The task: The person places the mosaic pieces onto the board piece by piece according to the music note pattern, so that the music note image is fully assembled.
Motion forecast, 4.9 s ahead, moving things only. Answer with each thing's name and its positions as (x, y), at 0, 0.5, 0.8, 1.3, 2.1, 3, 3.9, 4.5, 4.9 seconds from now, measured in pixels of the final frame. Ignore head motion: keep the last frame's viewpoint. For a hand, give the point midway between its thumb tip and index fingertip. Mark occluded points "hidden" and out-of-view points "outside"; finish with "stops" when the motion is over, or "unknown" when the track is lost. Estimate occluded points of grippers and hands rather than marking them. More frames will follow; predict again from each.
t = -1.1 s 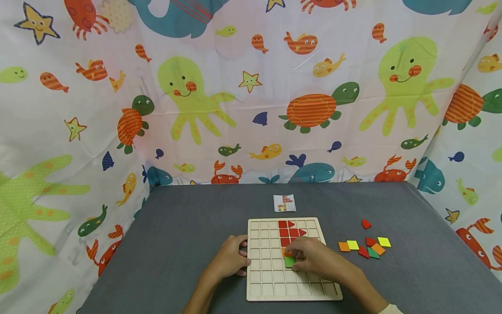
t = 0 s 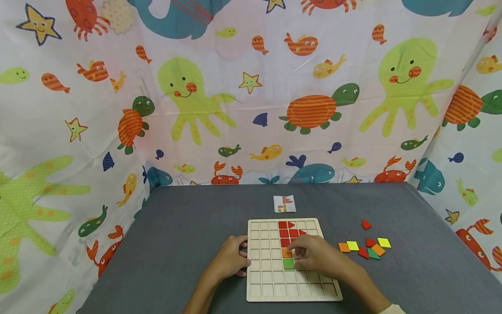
orange square tile: (344, 248) hidden hidden hidden (344, 248) (344, 247) (321, 247) (302, 260) (294, 269)
right hand: (292, 256) (305, 246) (317, 240) (330, 239) (342, 248) (344, 247) (321, 249) (303, 261) (296, 270)

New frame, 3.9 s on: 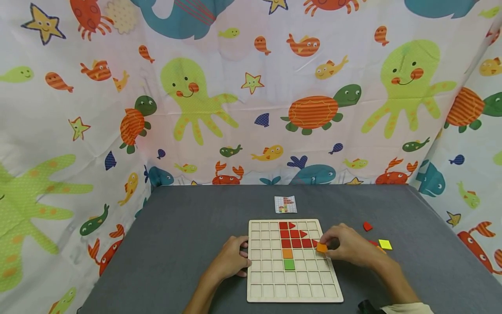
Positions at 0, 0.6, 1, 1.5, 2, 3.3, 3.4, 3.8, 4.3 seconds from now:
orange square tile: (322, 248) (303, 261) (295, 270) (291, 275) stops
right hand: (322, 249) (304, 262) (297, 271) (293, 277) (292, 279) (332, 230) (337, 228) (353, 223) (364, 223)

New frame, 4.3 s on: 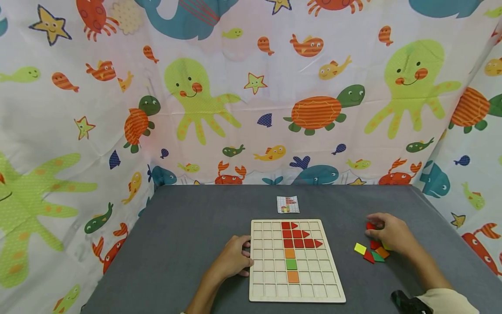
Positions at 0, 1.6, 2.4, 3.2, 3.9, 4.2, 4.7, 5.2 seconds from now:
red quarter-circle tile: (370, 227) (347, 237) (316, 261) (299, 281) (295, 290) stops
right hand: (366, 224) (345, 237) (316, 258) (297, 278) (293, 283) (291, 286) (291, 283) (290, 280)

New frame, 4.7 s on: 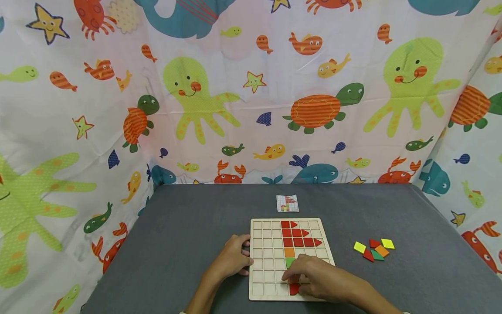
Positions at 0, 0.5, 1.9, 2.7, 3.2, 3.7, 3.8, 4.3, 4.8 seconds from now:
yellow square tile: (359, 247) (359, 247) (359, 247) (359, 247) (360, 248) (360, 247) (359, 248) (353, 246) (338, 249)
right hand: (290, 282) (290, 279) (329, 250) (355, 244) (360, 246) (359, 247) (359, 248) (353, 247) (337, 250)

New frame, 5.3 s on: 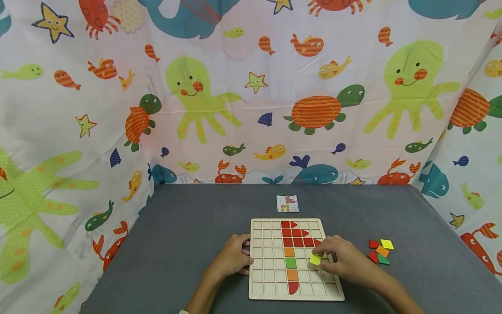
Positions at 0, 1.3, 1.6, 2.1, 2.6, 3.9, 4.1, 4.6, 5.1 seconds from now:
yellow square tile: (315, 260) (283, 285) stops
right hand: (314, 260) (283, 286) (283, 288) (281, 288) (290, 273) (354, 231) (363, 231) (381, 235) (388, 242)

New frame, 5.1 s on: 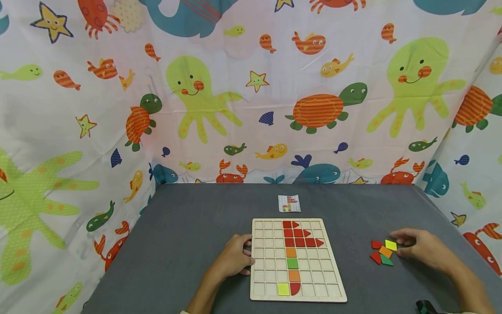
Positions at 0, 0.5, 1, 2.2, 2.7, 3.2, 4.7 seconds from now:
yellow square tile: (391, 245) (390, 244) (387, 240) (334, 246) (316, 255) (301, 264) (282, 276)
right hand: (391, 242) (390, 243) (386, 239) (333, 247) (315, 254) (300, 262) (282, 275)

